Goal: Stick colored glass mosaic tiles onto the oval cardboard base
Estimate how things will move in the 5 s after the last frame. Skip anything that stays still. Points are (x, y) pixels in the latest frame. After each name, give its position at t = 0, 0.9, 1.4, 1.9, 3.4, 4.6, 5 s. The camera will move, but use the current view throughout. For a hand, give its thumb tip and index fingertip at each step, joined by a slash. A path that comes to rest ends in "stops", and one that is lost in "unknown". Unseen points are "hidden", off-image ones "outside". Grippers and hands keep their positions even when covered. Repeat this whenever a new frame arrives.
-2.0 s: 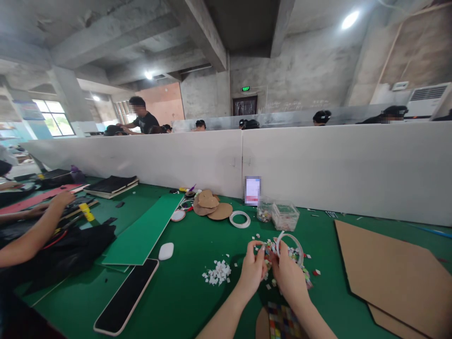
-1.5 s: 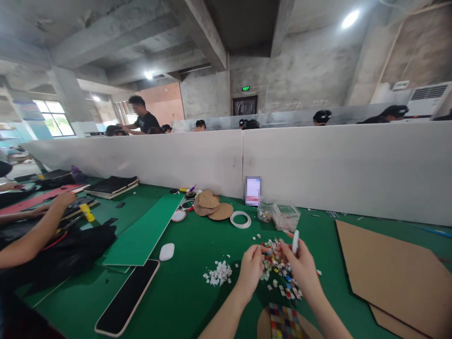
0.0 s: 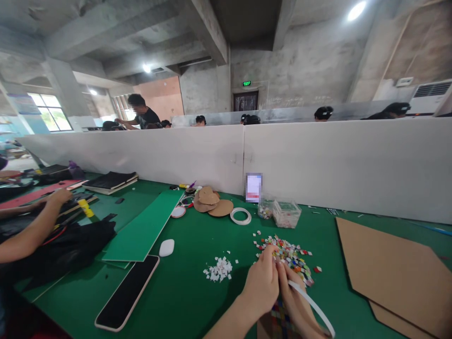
left hand: (274, 261)/(278, 248) (273, 263)/(280, 255) (277, 265)/(281, 256) (277, 263)/(279, 257) (278, 256)/(280, 250) (279, 260)/(286, 253) (279, 265)/(286, 255)
right hand: (280, 266)/(272, 264) (276, 268)/(267, 266) (277, 267)/(267, 268) (276, 267)/(272, 282) (282, 266)/(272, 271) (285, 260)/(280, 277) (280, 265)/(280, 282)

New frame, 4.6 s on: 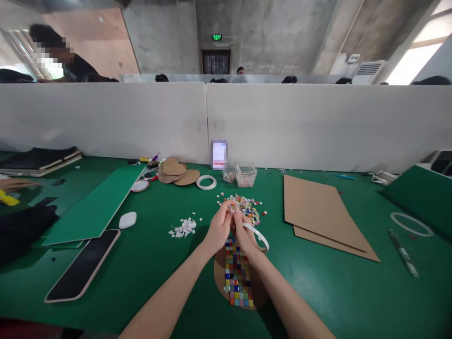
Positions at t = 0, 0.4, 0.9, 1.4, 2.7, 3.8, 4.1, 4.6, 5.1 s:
white double-sided tape roll: (256, 237) (253, 240) (250, 240) (243, 248) (243, 247) (242, 248) (242, 248) (244, 246) (249, 241)
left hand: (231, 212)/(237, 205) (230, 215)/(237, 207) (216, 230)/(217, 221) (218, 296)/(223, 290) (217, 299)/(220, 285) (227, 280)/(223, 271) (225, 282)/(223, 277) (219, 267)/(217, 279) (229, 217)/(223, 213)
right hand: (235, 210)/(231, 224) (231, 215)/(230, 227) (230, 218)/(230, 230) (223, 226)/(226, 238) (223, 227)/(226, 239) (221, 225)/(222, 237) (221, 225)/(220, 235) (220, 226)/(219, 223) unknown

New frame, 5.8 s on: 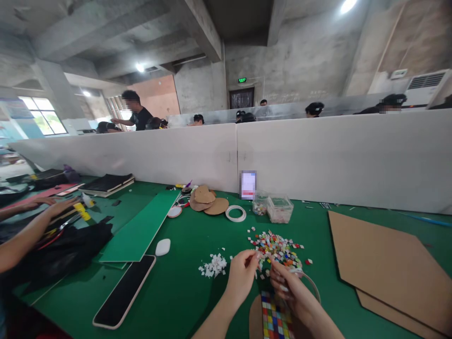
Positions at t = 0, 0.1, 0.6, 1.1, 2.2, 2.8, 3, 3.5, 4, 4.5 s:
white double-sided tape roll: (302, 292) (303, 293) (299, 292) (300, 299) (303, 296) (303, 295) (303, 296) (302, 295) (296, 292) (292, 291)
left hand: (258, 253)/(262, 259) (258, 254)/(260, 257) (258, 266)/(265, 261) (260, 266)/(267, 257) (238, 244)/(240, 237) (221, 247)/(220, 248) (216, 244)/(219, 244) (220, 243)/(220, 246) (261, 267)/(262, 271) (265, 272)/(267, 278)
right hand: (271, 259)/(279, 275) (270, 258)/(276, 275) (262, 265)/(257, 277) (264, 267)/(258, 265) (268, 261)/(265, 277) (267, 261)/(268, 281) (267, 261)/(267, 280) (266, 262)/(266, 280) (264, 265)/(267, 283) (265, 267)/(271, 286)

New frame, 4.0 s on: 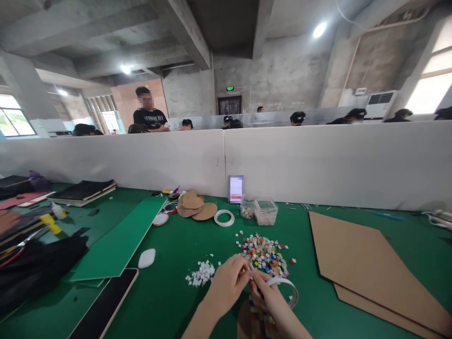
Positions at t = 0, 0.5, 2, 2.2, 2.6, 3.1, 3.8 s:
left hand: (249, 270)/(249, 274) (252, 276)/(255, 282) (238, 311)/(240, 328) (238, 310)/(239, 326) (242, 313)/(243, 327) (246, 313)/(247, 330) (250, 315)/(249, 336)
right hand: (252, 268)/(255, 287) (252, 271)/(258, 290) (252, 272)/(246, 272) (251, 272)/(246, 270) (252, 272)/(246, 271) (251, 271)/(246, 279) (251, 269)/(247, 281)

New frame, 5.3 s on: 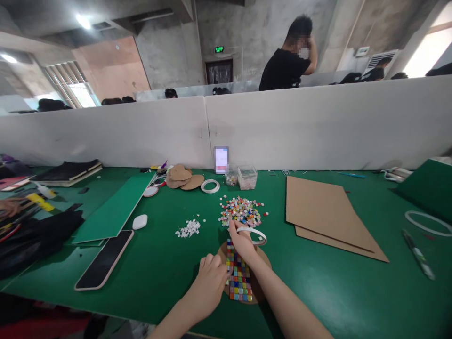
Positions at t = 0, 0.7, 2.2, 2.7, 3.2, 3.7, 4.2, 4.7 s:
white double-sided tape roll: (251, 236) (251, 236) (250, 236) (249, 235) (244, 234) (240, 234) (249, 226) (244, 228)
right hand: (231, 221)/(229, 231) (230, 221)/(229, 232) (228, 222)/(228, 232) (227, 221)/(228, 231) (235, 211)/(228, 216) (240, 208)/(230, 207) (232, 210)/(228, 225) (227, 214)/(224, 225)

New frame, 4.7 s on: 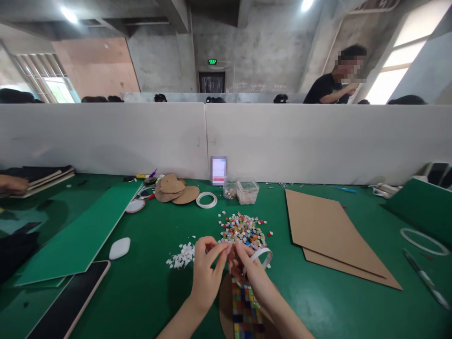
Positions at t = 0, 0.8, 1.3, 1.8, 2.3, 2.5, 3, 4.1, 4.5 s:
white double-sided tape roll: (258, 261) (270, 265) (262, 269) (259, 271) stops
left hand: (223, 251)/(228, 245) (236, 262)/(239, 241) (227, 255)/(232, 263) stops
right hand: (237, 242)/(231, 255) (242, 241)/(240, 249) (235, 253)/(228, 258) (232, 257)/(225, 259) (231, 258)/(225, 260) (233, 256)/(225, 258) stops

